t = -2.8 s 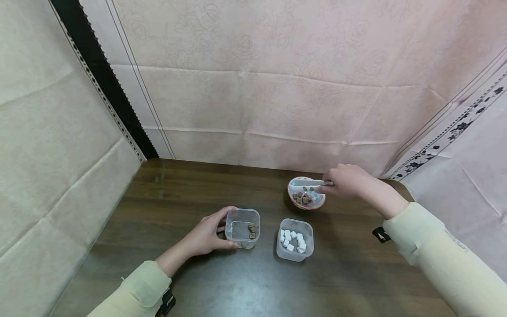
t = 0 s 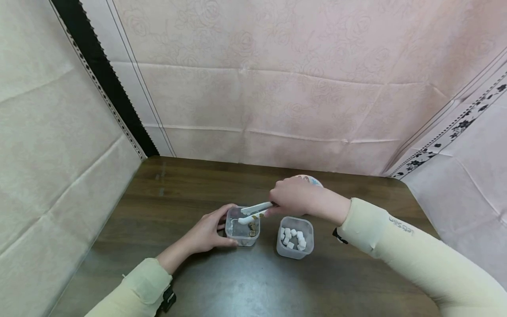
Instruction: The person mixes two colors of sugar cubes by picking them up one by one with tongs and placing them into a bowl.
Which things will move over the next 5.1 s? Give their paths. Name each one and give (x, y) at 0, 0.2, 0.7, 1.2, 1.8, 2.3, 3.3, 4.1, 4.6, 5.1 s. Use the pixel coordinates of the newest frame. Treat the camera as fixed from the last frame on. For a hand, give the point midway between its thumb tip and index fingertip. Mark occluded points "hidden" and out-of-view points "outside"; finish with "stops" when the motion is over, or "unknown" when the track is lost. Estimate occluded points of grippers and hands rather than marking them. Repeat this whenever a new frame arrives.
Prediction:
white tongs: (256, 211) (254, 217) (253, 224) (249, 226) (248, 216) (246, 223) (252, 220) (274, 205) (295, 200) (312, 193)
brown sugar cube: hidden hidden hidden hidden hidden hidden (242, 227) (260, 207) (280, 200) (296, 192)
right hand: (273, 213) (270, 217) (268, 222) (262, 222) (263, 214) (258, 220) (267, 219) (294, 209) (316, 205) (329, 199)

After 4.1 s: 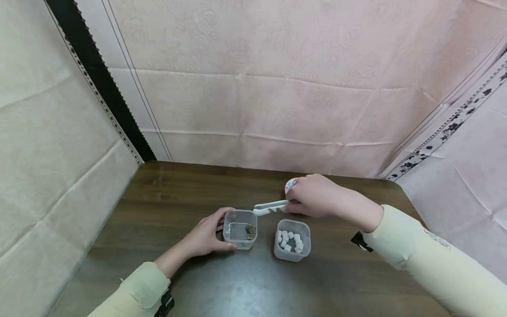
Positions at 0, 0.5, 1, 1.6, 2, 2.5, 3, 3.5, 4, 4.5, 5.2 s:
white tongs: (271, 207) (292, 202) (308, 195) (317, 193) (317, 194) (303, 191) (275, 204) (259, 219) (252, 225) (249, 229) (243, 223)
brown sugar cube: (257, 210) (276, 202) (293, 194) (302, 195) hidden hidden hidden hidden hidden hidden hidden
right hand: (291, 211) (312, 206) (324, 201) (331, 199) (331, 199) (317, 198) (294, 207) (276, 219) (267, 222) (257, 224) (254, 217)

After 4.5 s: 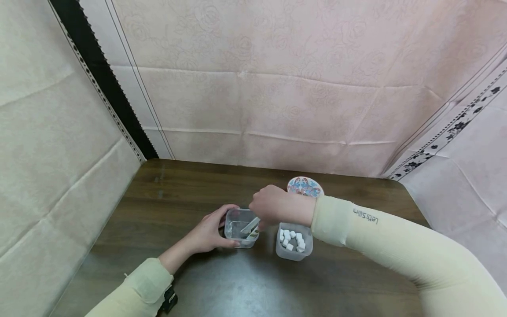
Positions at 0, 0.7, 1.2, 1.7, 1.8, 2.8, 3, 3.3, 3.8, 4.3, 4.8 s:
white tongs: (250, 228) (245, 222) (245, 221) (246, 224) (246, 224) (271, 204) (282, 199) (296, 191) (310, 186) stops
brown sugar cube: hidden hidden hidden hidden hidden (258, 208) (268, 202) (282, 193) (297, 186) (297, 184) hidden
right hand: (259, 223) (256, 216) (255, 216) (255, 219) (255, 220) (289, 207) (301, 203) (316, 195) (325, 191) (319, 189) (318, 189)

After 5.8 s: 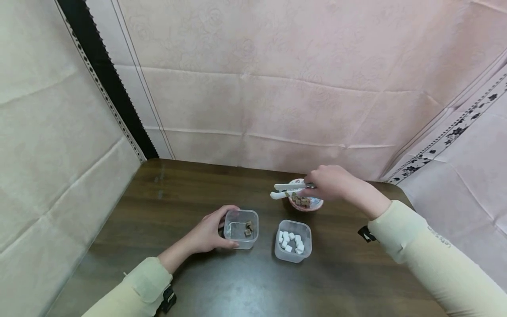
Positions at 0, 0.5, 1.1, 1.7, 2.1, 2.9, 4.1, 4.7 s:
white tongs: (289, 189) (265, 205) (250, 219) (247, 227) (247, 227) (246, 223) (288, 196) (309, 186)
brown sugar cube: hidden hidden hidden hidden hidden hidden (275, 199) (297, 188)
right hand: (305, 195) (283, 207) (266, 218) (257, 220) (255, 220) (257, 218) (305, 199) (322, 190)

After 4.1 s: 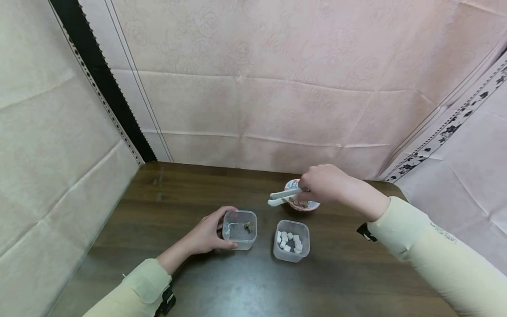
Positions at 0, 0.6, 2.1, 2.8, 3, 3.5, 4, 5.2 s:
white tongs: (285, 195) (306, 186) (306, 185) (295, 186) (287, 187) (271, 199) (256, 216) (245, 224)
brown sugar cube: (273, 199) (294, 188) hidden hidden hidden hidden hidden hidden
right hand: (302, 199) (319, 189) (318, 189) (311, 190) (306, 191) (290, 201) (274, 216) (254, 215)

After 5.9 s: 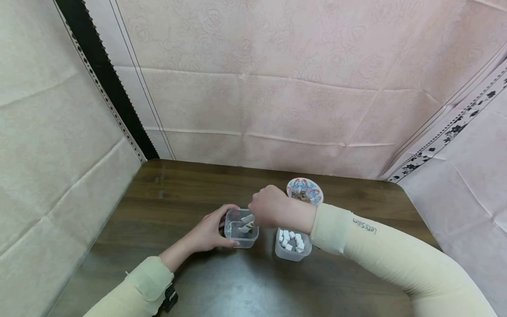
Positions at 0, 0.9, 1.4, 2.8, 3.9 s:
white tongs: (246, 223) (245, 225) (244, 220) (302, 188) (307, 184)
brown sugar cube: hidden hidden (237, 226) (291, 189) hidden
right hand: (256, 218) (254, 220) (255, 218) (317, 192) (318, 188)

